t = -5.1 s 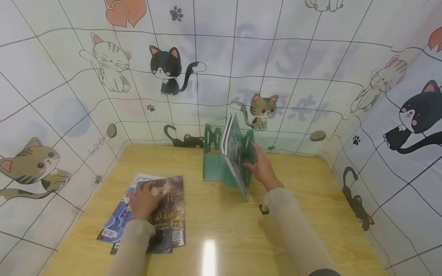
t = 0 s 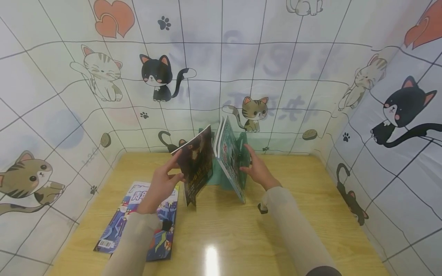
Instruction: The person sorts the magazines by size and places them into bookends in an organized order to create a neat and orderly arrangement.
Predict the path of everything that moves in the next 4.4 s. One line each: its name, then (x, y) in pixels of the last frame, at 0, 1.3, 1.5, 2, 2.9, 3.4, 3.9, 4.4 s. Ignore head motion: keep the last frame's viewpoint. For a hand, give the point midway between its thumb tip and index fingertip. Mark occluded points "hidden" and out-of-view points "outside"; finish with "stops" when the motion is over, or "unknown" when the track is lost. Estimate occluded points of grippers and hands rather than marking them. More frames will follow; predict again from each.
dark brown magazine: (197, 165) (204, 159) (206, 157) (209, 155) stops
left hand: (185, 163) (198, 158) (199, 156) (204, 157) (206, 153) (202, 153) (196, 155) (176, 165)

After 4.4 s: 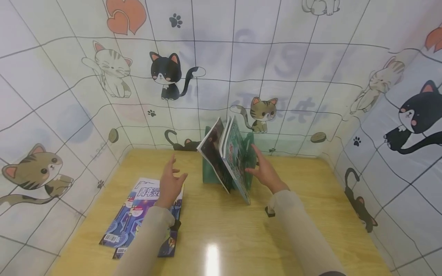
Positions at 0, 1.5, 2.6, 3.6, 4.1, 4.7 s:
purple illustrated magazine: (144, 215) (152, 218) (164, 228) (175, 219) (178, 215) (182, 211)
left hand: (182, 164) (154, 195) (151, 203) (157, 193) (161, 190) (164, 188)

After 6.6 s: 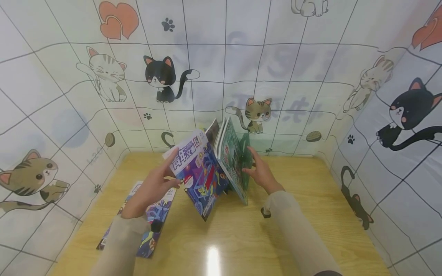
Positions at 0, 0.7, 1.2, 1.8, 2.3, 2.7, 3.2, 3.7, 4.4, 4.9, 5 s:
purple illustrated magazine: (198, 173) (203, 161) (207, 158) stops
left hand: (181, 165) (192, 157) (202, 155) (207, 153) (211, 154) (213, 155) (212, 157) (212, 161) (202, 172) (182, 180) (179, 181)

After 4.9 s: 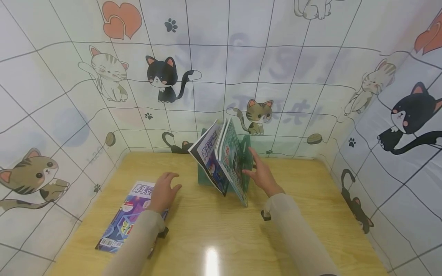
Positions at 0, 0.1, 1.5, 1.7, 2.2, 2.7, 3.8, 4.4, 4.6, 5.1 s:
purple illustrated magazine: (132, 216) (132, 216) (141, 219) (144, 219) (150, 221) (155, 225) (163, 215) (172, 206) (176, 201) (184, 192)
left hand: (183, 180) (179, 181) (145, 196) (144, 197) (145, 199) (148, 201) (152, 189) (158, 181) (161, 178) (166, 175)

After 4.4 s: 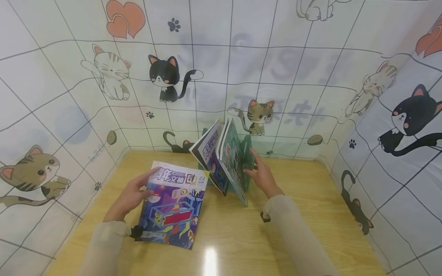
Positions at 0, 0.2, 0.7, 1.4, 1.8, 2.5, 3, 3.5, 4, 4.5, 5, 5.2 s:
purple illustrated magazine: (174, 205) (177, 200) (186, 190) (195, 174) (198, 165) (206, 156) (210, 153) (210, 152) (209, 148) (211, 151) stops
left hand: (159, 180) (162, 177) (167, 174) (174, 169) (183, 164) (198, 156) (205, 153) (206, 152) (207, 150) (208, 152) stops

